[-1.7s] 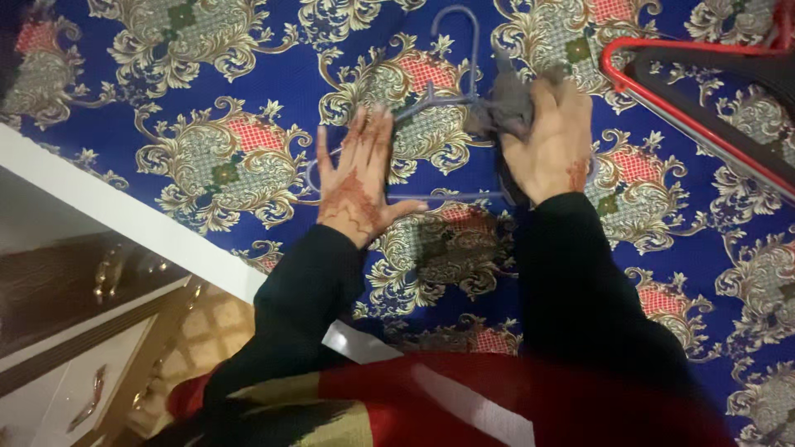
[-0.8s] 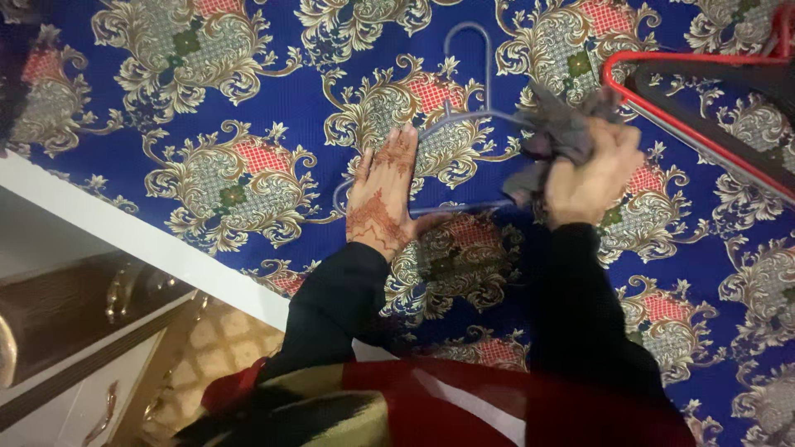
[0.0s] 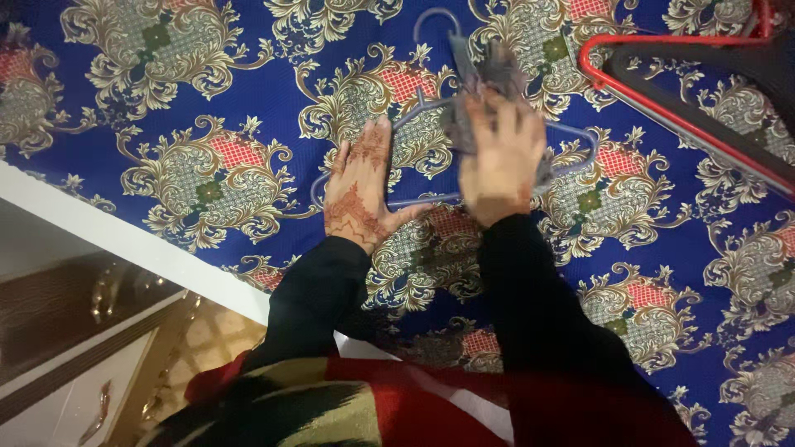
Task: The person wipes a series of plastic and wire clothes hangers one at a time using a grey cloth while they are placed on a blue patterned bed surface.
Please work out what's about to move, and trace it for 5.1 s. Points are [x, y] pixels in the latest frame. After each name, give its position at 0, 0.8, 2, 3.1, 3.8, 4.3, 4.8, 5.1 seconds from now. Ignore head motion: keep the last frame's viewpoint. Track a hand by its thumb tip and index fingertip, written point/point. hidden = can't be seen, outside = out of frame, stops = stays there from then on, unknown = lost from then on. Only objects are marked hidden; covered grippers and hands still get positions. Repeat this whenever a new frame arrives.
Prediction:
purple plastic hanger: [453, 137] [460, 140] [441, 147] [423, 141] [427, 147] [431, 147] [429, 141] [438, 139]
dark grey wiping cloth: [488, 99] [433, 193] [322, 162] [391, 38] [422, 83] [381, 154] [440, 191] [561, 171]
left hand: [434, 212]/[383, 120] [404, 212]/[381, 121] [377, 228]/[292, 154] [369, 223]/[323, 164] [370, 220]/[325, 162] [369, 229]/[319, 165] [369, 215]/[324, 162] [378, 211]/[370, 175]
right hand: [474, 155]/[475, 102] [425, 219]/[405, 199] [334, 216]/[318, 190] [402, 126]/[380, 43] [443, 104]/[426, 61] [388, 192]/[373, 171] [454, 198]/[448, 174] [567, 187]/[590, 151]

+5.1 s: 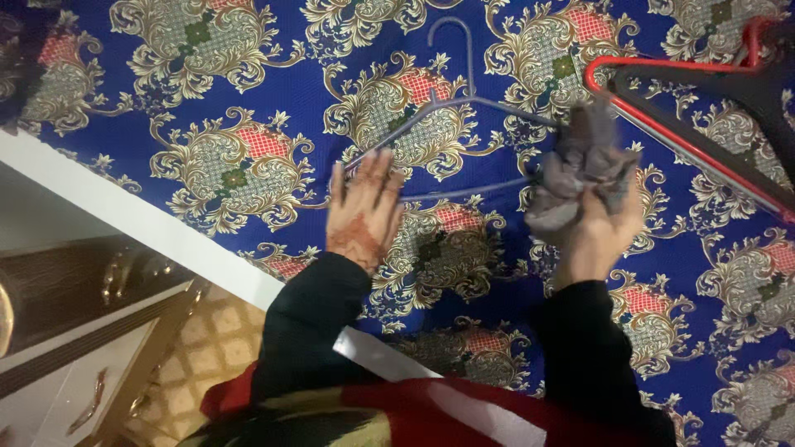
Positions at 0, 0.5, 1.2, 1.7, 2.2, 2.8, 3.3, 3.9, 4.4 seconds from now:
dark grey wiping cloth: [581, 171] [638, 183] [630, 168] [535, 266] [365, 274] outside outside outside outside
left hand: [401, 206]/[396, 170] [428, 207]/[424, 186] [455, 210]/[463, 163] [515, 250]/[559, 199] [369, 252]/[359, 191] outside outside outside outside
right hand: [585, 187]/[608, 155] [515, 212]/[551, 157] [580, 208]/[665, 163] [558, 286]/[531, 244] [444, 249]/[436, 169] outside outside outside outside

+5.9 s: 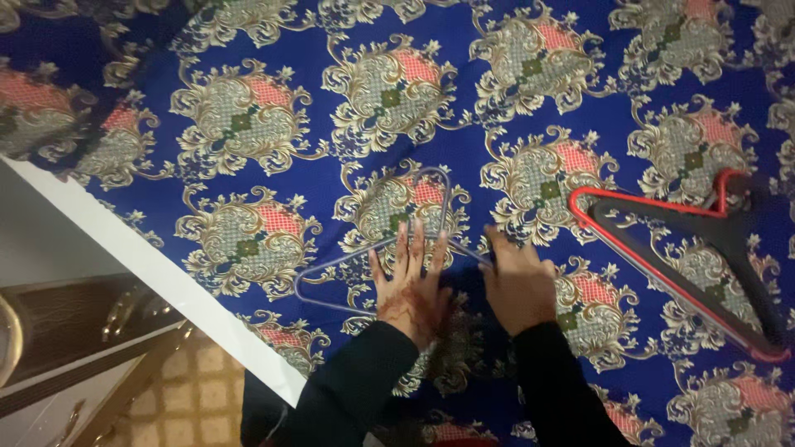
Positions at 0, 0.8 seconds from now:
purple plastic hanger: [407, 267] [280, 368]
left hand: [452, 289]/[444, 228] [282, 385]/[271, 354]
right hand: [481, 267]/[488, 232] [435, 387]/[398, 347]

